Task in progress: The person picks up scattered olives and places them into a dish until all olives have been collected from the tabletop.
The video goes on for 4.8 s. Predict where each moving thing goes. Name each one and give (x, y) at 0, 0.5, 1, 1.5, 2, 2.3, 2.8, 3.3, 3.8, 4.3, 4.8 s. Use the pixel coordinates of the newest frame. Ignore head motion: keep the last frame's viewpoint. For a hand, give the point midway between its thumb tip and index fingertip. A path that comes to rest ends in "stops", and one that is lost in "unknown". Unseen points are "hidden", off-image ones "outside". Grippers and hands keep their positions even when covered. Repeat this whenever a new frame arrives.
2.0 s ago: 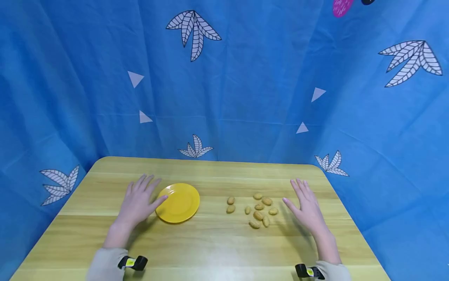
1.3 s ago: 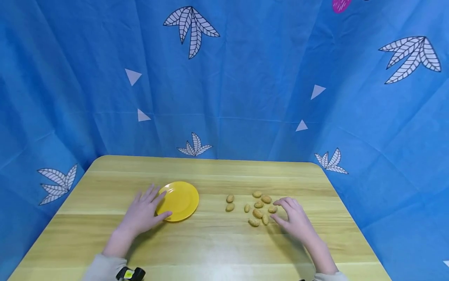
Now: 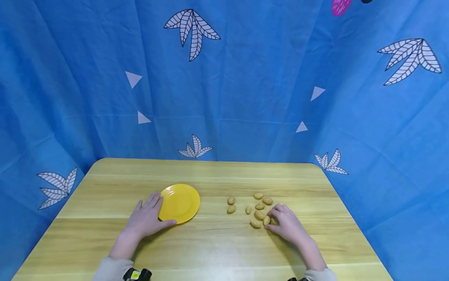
tan olive: (267, 221) (266, 222) (258, 215) (230, 203) (206, 197) (194, 194) (180, 193) (174, 193) stops
right hand: (267, 221) (266, 221) (260, 214) (232, 203) (208, 197) (197, 193) (184, 192) (179, 192) (176, 193) (177, 192) (189, 193)

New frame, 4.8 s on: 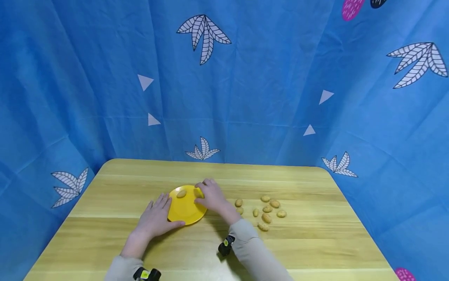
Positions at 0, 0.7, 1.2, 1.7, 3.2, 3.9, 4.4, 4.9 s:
tan olive: (240, 211) (240, 211) (240, 211) (239, 210) (230, 203) (209, 193) (197, 192) (192, 195)
right hand: (197, 193) (237, 193) (241, 197) (240, 207) (232, 203) (212, 195) (201, 194) (195, 195)

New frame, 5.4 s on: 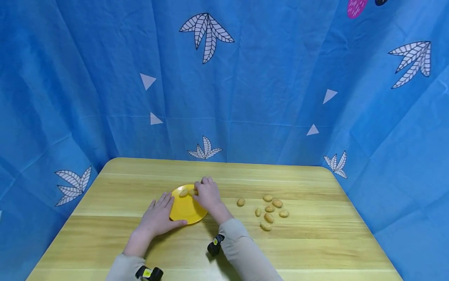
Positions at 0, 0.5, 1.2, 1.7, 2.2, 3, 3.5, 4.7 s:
tan olive: (241, 202) (241, 202) (241, 202) (241, 202) (241, 202) (241, 202) (240, 203) (212, 203)
right hand: (197, 192) (198, 192) (214, 187) (228, 187) (240, 192) (242, 201) (240, 203) (215, 204)

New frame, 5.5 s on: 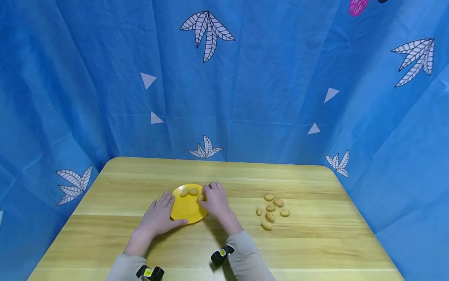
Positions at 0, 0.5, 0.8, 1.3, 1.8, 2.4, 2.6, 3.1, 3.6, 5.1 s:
small tan olive: (259, 212) (259, 212) (259, 212) (259, 212) (259, 212) hidden hidden hidden (259, 210) (241, 199)
right hand: (203, 198) (202, 197) (201, 196) (202, 196) (212, 194) (235, 194) (242, 196) (257, 203) (260, 209) (241, 200)

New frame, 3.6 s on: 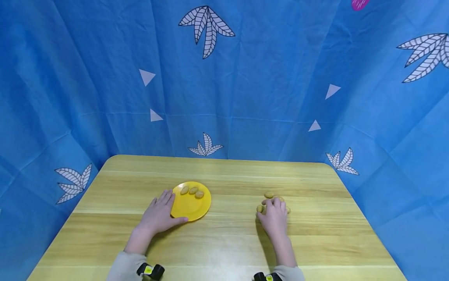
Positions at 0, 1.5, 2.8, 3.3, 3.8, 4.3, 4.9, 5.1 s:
small tan olive: (260, 208) (242, 197) (203, 192) (190, 196) stops
right hand: (261, 207) (241, 198) (204, 193) (193, 195) (189, 196) (189, 193) (193, 193) (198, 192)

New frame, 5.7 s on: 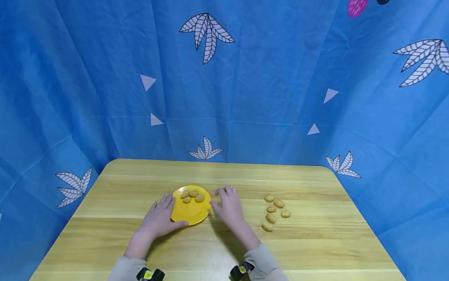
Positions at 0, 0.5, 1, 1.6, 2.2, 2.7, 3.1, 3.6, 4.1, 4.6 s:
long tan olive: (267, 227) (267, 227) (267, 227) (267, 227) (267, 226) (265, 226) (256, 220) (238, 210) (221, 205) (205, 202)
right hand: (214, 198) (229, 206) (252, 216) (268, 224) (269, 226) (267, 225) (257, 219) (240, 210) (223, 205) (209, 202)

